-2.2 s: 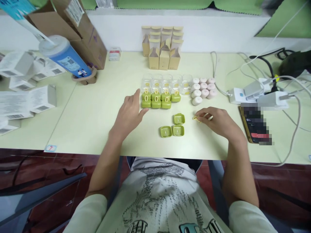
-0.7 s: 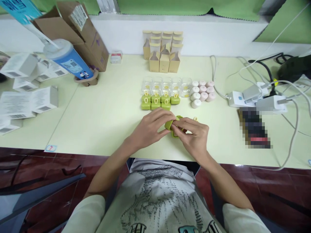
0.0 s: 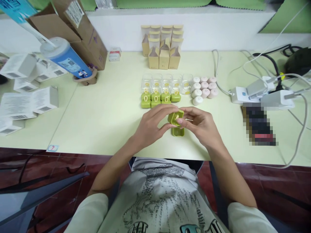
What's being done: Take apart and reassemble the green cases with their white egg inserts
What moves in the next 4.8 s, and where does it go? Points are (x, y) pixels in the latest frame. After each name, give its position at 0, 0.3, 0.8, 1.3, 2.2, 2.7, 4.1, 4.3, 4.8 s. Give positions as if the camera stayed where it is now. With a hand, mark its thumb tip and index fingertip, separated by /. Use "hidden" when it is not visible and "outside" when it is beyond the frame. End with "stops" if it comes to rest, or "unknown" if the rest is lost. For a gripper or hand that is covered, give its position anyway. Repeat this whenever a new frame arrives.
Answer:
green case: (175, 118) (177, 120) (179, 120) (175, 120) (179, 106) (177, 105) stops
green case: (179, 119) (179, 119) (179, 119) (179, 119) (179, 119) (179, 119) (172, 120) (175, 118) (174, 119)
small yellow loop: (177, 118) hidden hidden hidden (179, 101) stops
left hand: (177, 122)/(181, 112) (181, 128)/(185, 115) (178, 112)/(171, 122) (176, 109)/(166, 119) (145, 108)/(140, 94) (145, 109)/(140, 94) (174, 126)/(171, 120) (172, 122)/(175, 114) (172, 122)/(175, 113)
right hand: (174, 124)/(177, 111) (175, 124)/(179, 115) (173, 120)/(176, 114) (172, 125)/(175, 116) (178, 110)/(180, 104) (181, 110)/(182, 100) (183, 116)/(181, 117) (182, 118)/(178, 122) (178, 122)/(176, 128)

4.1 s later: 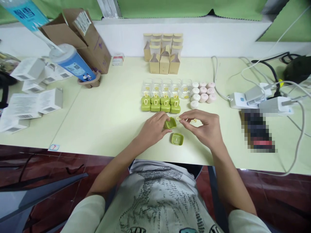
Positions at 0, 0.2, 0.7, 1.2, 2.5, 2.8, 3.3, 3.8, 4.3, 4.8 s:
green case: (170, 123) (172, 122) (172, 122) (173, 120) (175, 125) (174, 124) (171, 122) (189, 110) (186, 102) (183, 101)
small yellow loop: (178, 119) (174, 120) (174, 120) (174, 121) (159, 125) (166, 121) (178, 113) (190, 106) (185, 97) (183, 97)
left hand: (172, 129)/(169, 123) (170, 125)/(173, 118) (170, 126)/(173, 117) (175, 122)/(170, 115) (179, 119)/(170, 127) (177, 115)/(168, 125) (174, 114)/(166, 121) (154, 104)/(155, 105) (148, 111)/(146, 100) (148, 113)/(146, 99)
right hand: (180, 120)/(179, 121) (179, 121)/(175, 126) (176, 125)/(173, 132) (181, 121)/(176, 123) (171, 130)/(177, 119) (170, 130)/(177, 119) (165, 132)/(172, 117) (185, 116)/(196, 106) (186, 103)/(186, 100) (184, 102)/(186, 98)

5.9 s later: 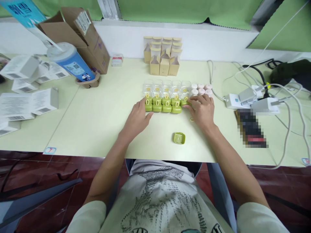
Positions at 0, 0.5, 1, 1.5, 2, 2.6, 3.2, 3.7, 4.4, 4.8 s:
green case: (179, 138) (179, 138) (179, 138) (176, 122) (174, 120) (175, 120) (175, 120) (178, 116) (181, 118) (181, 118)
small yellow loop: (192, 119) (192, 119) (194, 120) (185, 120) hidden hidden hidden (179, 115) hidden hidden
left hand: (150, 113)/(147, 99) (150, 113)/(147, 98) (170, 118)/(171, 107) (175, 127)/(180, 116) (175, 122)/(178, 115) (175, 121)/(177, 116) (175, 122)/(176, 117) (179, 121)/(174, 110) (183, 125)/(179, 103) (173, 119)/(182, 111)
right hand: (188, 102)/(186, 101) (190, 102)/(190, 98) (196, 120)/(193, 118) (185, 122)/(184, 121) (179, 120)/(174, 122) (180, 119)/(173, 121) (178, 119)/(172, 123) (178, 118)/(182, 108) (178, 118)/(178, 111) (179, 119)/(180, 112)

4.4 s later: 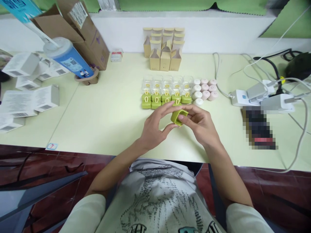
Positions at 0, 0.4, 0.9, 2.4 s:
green case: (179, 117) (179, 117) (184, 118) (187, 105)
small yellow loop: hidden hidden (176, 114) (187, 101)
left hand: (181, 125)/(177, 101) (171, 117)/(181, 109) (166, 117)/(175, 114) (137, 105)/(140, 98)
right hand: (176, 117)/(177, 109) (177, 118)/(179, 110) (179, 120)/(181, 113) (192, 110)/(188, 111)

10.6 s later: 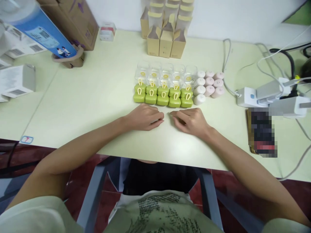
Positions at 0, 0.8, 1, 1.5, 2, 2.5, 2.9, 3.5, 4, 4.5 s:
green case: (174, 102) (174, 102) (174, 102) (174, 102) (174, 102) (174, 102) (175, 102) (175, 123) (176, 127) (176, 127)
green case: (187, 94) (187, 94) (187, 94) (187, 94) (187, 94) (188, 91) (188, 92) (188, 113) (189, 117) hidden
green case: (187, 102) (187, 102) (187, 102) (187, 102) (187, 102) (186, 102) (185, 103) (187, 124) (190, 128) hidden
green case: (139, 97) (139, 97) (139, 97) (139, 97) (139, 97) (139, 97) (139, 97) (137, 120) (136, 124) (140, 125)
green case: (151, 98) (151, 98) (151, 98) (151, 98) (151, 98) (151, 98) (151, 99) (150, 122) stops
green case: (163, 100) (163, 100) (163, 100) (163, 100) (163, 100) (163, 100) (163, 101) (163, 121) stops
green case: (140, 89) (140, 89) (140, 89) (140, 89) (140, 89) (140, 88) (139, 88) (138, 111) (138, 112) hidden
green case: (152, 90) (152, 90) (152, 90) (152, 90) (152, 90) (152, 90) (152, 91) (150, 110) (151, 111) (153, 113)
green case: (163, 92) (163, 92) (163, 92) (163, 92) (163, 92) (163, 92) (164, 92) (163, 110) (164, 111) (164, 112)
green case: (175, 93) (175, 93) (175, 93) (175, 93) (175, 93) (175, 93) (175, 94) (175, 113) (176, 116) (175, 117)
small yellow loop: (176, 96) (176, 96) (176, 96) (176, 96) (176, 96) (176, 96) (176, 96) (177, 117) (178, 122) (177, 123)
small yellow loop: (188, 88) (188, 88) (188, 88) (188, 88) (188, 88) (188, 95) (188, 100) (188, 109) (190, 113) hidden
left hand: (163, 120)/(158, 120) (162, 121)/(158, 122) (163, 122)/(158, 123) (147, 100)/(142, 100) (139, 91)/(138, 86) (147, 99)/(148, 86) (148, 98)/(151, 89) (147, 122)/(150, 110) (135, 112)/(142, 108) (157, 137)/(162, 109)
right hand: (174, 116)/(171, 117) (177, 116)/(172, 117) (177, 116)/(172, 117) (202, 100)/(197, 96) (195, 99)/(193, 90) (176, 106)/(179, 89) (174, 104)/(177, 90) (176, 125)/(178, 109) (185, 129)/(187, 110) (165, 132)/(167, 108)

